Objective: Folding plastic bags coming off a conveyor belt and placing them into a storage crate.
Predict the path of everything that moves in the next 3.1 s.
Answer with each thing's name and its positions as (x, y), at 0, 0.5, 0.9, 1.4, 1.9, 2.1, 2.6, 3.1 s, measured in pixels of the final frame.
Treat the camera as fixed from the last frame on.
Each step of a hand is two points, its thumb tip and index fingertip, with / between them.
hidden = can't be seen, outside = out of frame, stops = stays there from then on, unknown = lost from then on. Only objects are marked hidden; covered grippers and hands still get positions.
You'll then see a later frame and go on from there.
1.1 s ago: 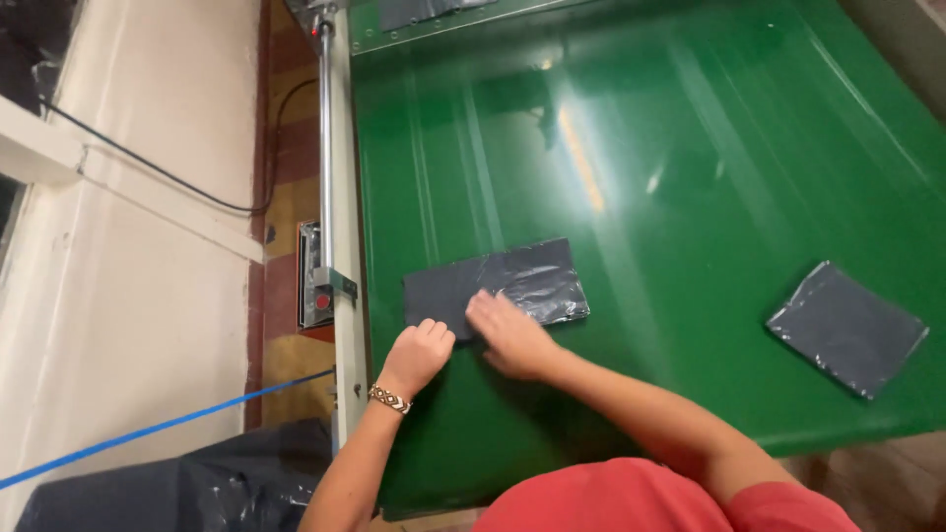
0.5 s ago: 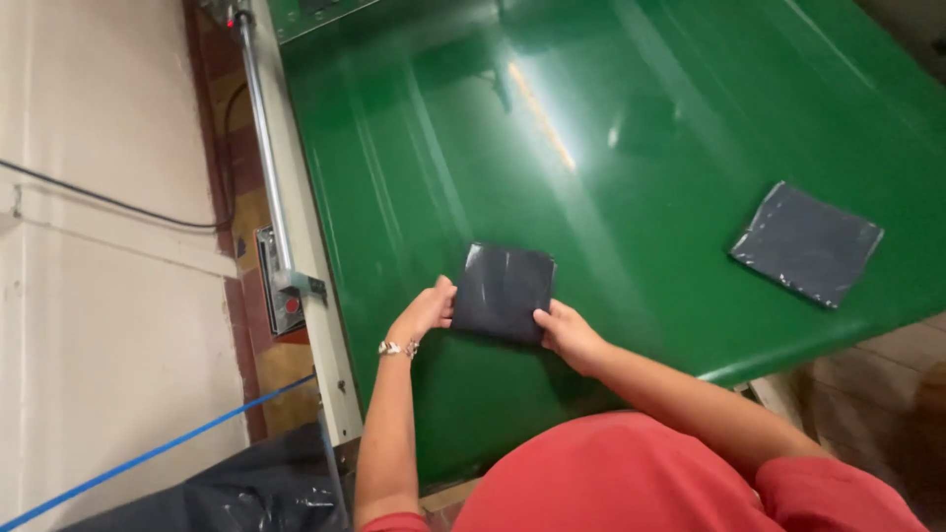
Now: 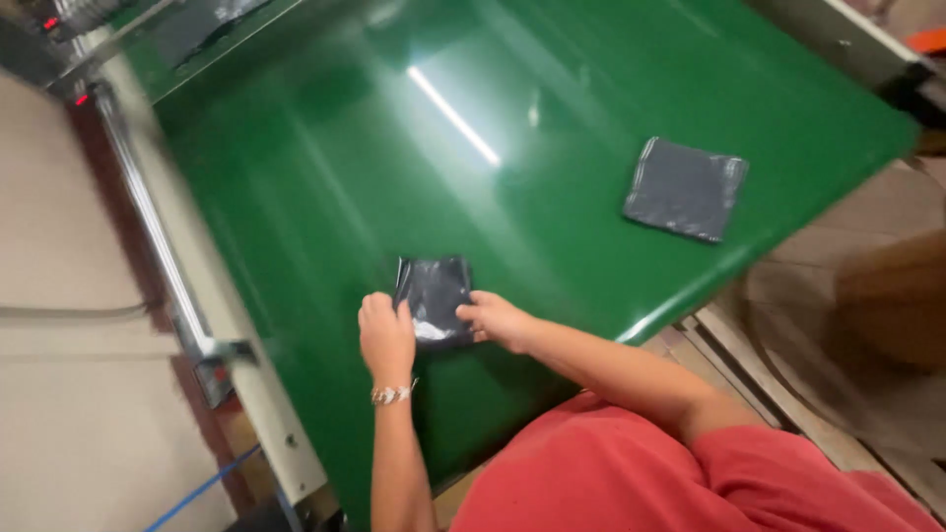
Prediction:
folded black plastic bag: (435, 301) (662, 198) (696, 182) (705, 194) outside outside outside outside
left hand: (403, 305)/(393, 306) (623, 191)/(603, 191) (662, 169)/(640, 174) (669, 183)/(650, 175) (943, 252)/outside outside outside outside
right hand: (453, 310)/(453, 304) (697, 210)/(727, 165) (735, 187)/(746, 151) (735, 204)/(769, 154) outside outside outside outside

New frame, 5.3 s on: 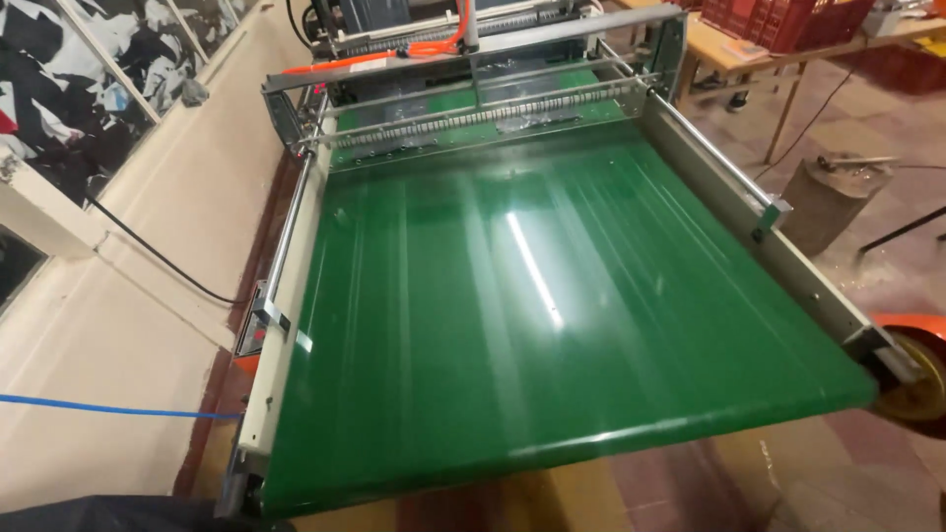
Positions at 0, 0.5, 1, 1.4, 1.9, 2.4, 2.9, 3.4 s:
glossy black plastic bag: (514, 86) (514, 86) (514, 86) (514, 86) (617, 228) (632, 238) (645, 217) (620, 288)

